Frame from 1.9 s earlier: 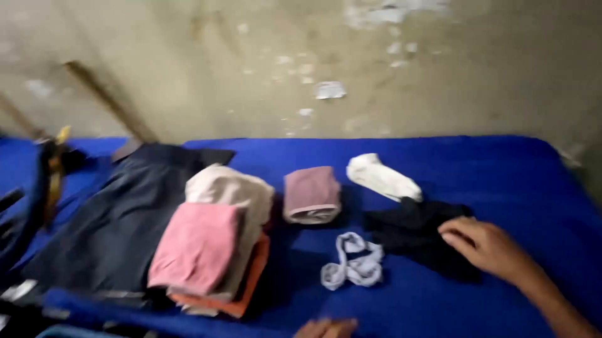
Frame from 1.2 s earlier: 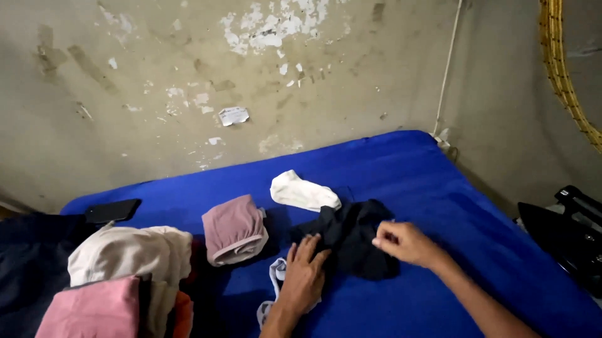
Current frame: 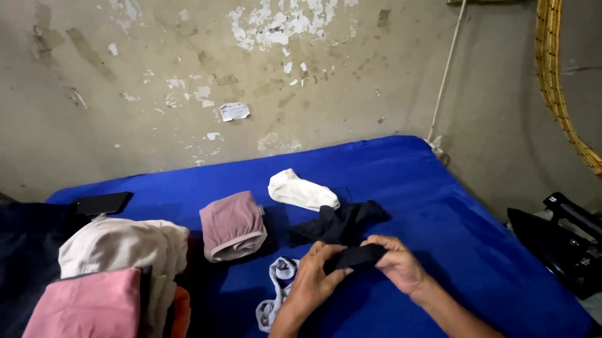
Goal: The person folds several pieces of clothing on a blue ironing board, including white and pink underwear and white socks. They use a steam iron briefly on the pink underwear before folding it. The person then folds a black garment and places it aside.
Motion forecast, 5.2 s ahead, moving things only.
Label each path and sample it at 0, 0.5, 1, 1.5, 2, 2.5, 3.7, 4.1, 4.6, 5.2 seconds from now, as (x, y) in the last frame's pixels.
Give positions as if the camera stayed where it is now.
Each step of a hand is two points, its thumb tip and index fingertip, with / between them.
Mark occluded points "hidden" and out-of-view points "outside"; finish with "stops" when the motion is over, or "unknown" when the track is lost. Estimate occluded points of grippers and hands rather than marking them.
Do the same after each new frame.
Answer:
long black sock: (356, 257) (346, 261) (345, 255) (358, 268) (342, 256) (349, 253) (344, 259) (349, 266) (340, 248) (376, 231)
left hand: (349, 272)/(346, 249) (344, 268)/(340, 255) (326, 268)/(331, 238) (371, 292)/(358, 252) (325, 266)/(332, 238) (340, 266)/(336, 233) (327, 268)/(339, 241) (350, 271)/(340, 226) (343, 260)/(320, 219) (285, 234)/(279, 249)
right hand: (378, 265)/(364, 254) (359, 266)/(353, 255) (364, 261)/(364, 244) (367, 262)/(352, 235) (348, 269)/(344, 251) (357, 261)/(350, 233) (363, 267)/(347, 240) (356, 254)/(347, 249) (356, 249)/(349, 249) (470, 194)/(468, 205)

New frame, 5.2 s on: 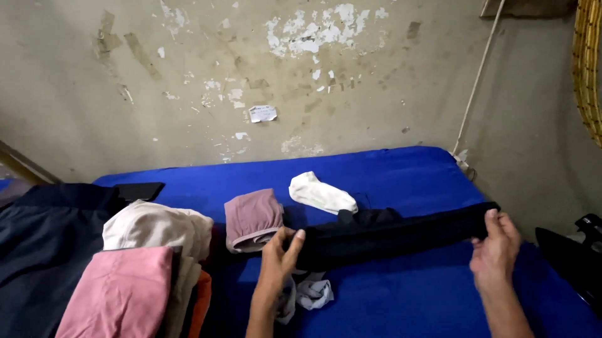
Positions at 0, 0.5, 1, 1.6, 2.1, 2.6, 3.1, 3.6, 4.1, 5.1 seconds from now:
long black sock: (390, 238) (384, 225) (393, 229) (387, 226) (391, 230) (408, 260) (412, 257) (382, 266) (385, 267) (414, 262)
long black sock: (362, 217) (362, 217) (362, 217) (362, 217) (362, 217) (362, 217) (362, 217) (362, 217) (362, 217) (361, 242)
left hand: (301, 233)/(294, 248) (294, 243)/(268, 202) (288, 234)/(278, 208) (289, 244)/(283, 212) (296, 250)/(289, 211) (343, 280)/(363, 245) (339, 257)/(345, 251) (343, 268)/(349, 253) (342, 267)/(343, 256) (356, 267)/(349, 253)
right hand: (492, 209)/(489, 221) (485, 211)/(482, 220) (496, 210)/(494, 225) (488, 212)/(485, 215) (493, 215)/(492, 216) (359, 267)/(355, 256) (369, 265)/(367, 258) (379, 256)/(374, 247) (375, 268)/(367, 261) (357, 233)/(372, 250)

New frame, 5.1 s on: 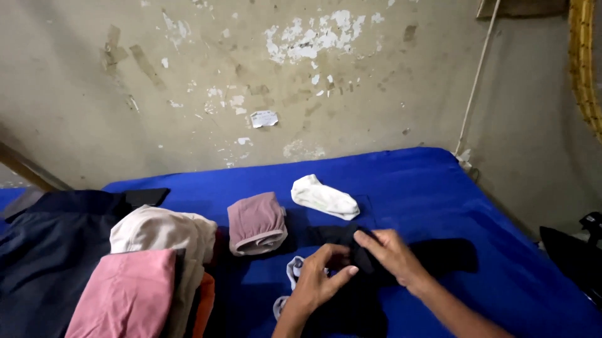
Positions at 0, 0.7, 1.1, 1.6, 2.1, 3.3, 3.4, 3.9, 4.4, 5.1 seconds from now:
long black sock: (356, 242) (347, 242) (345, 249) (361, 251) (333, 255) (343, 254) (346, 253) (341, 252) (358, 259) (343, 251)
left hand: (355, 269)/(348, 255) (350, 260)/(345, 256) (334, 263)/(336, 245) (357, 271)/(355, 254) (324, 263)/(324, 237) (336, 263)/(341, 237) (343, 260)/(344, 240) (323, 263)/(327, 229) (362, 276)/(360, 251) (331, 262)/(335, 232)
right hand: (356, 235)/(372, 252) (352, 249)/(358, 262) (347, 274)/(373, 272) (378, 260)/(360, 237) (340, 276)/(337, 255) (357, 261)/(348, 243) (360, 258)/(352, 239) (345, 268)/(341, 243) (363, 251)/(358, 229) (357, 257)/(349, 239)

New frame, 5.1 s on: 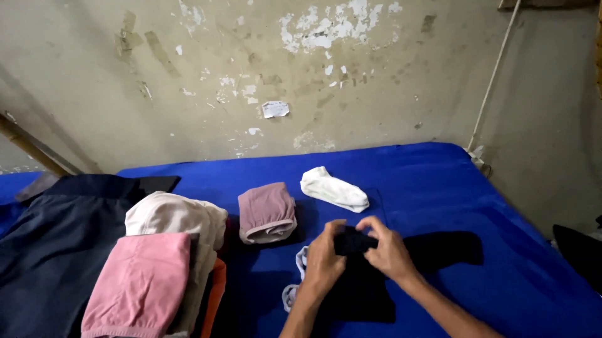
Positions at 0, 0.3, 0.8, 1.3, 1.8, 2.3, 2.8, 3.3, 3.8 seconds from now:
long black sock: (353, 242) (367, 251) (345, 248) (360, 247) (355, 247) (357, 245) (363, 240) (351, 233) (392, 220)
left hand: (340, 253)/(345, 223) (379, 273)/(370, 241) (328, 254)/(331, 218) (349, 260)/(356, 238) (340, 256)/(353, 235) (348, 246)/(346, 217) (353, 243)/(344, 210) (347, 239)/(335, 209) (312, 240)/(308, 224)
right hand: (367, 249)/(359, 231) (369, 242)/(365, 221) (347, 262)/(343, 241) (377, 255)/(360, 239) (372, 259)/(369, 252) (364, 242)/(355, 232) (373, 239)/(376, 228) (373, 228)/(369, 228) (460, 191)/(459, 194)

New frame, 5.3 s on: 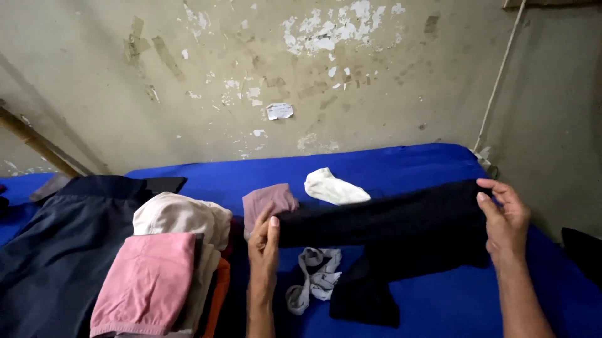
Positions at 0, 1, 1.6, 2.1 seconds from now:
left hand: (275, 221)/(284, 235) (281, 227)/(285, 227) (272, 221)/(283, 222) (270, 222)/(257, 206)
right hand: (480, 197)/(481, 183) (483, 200)/(488, 189) (477, 201)/(478, 184) (460, 201)/(464, 191)

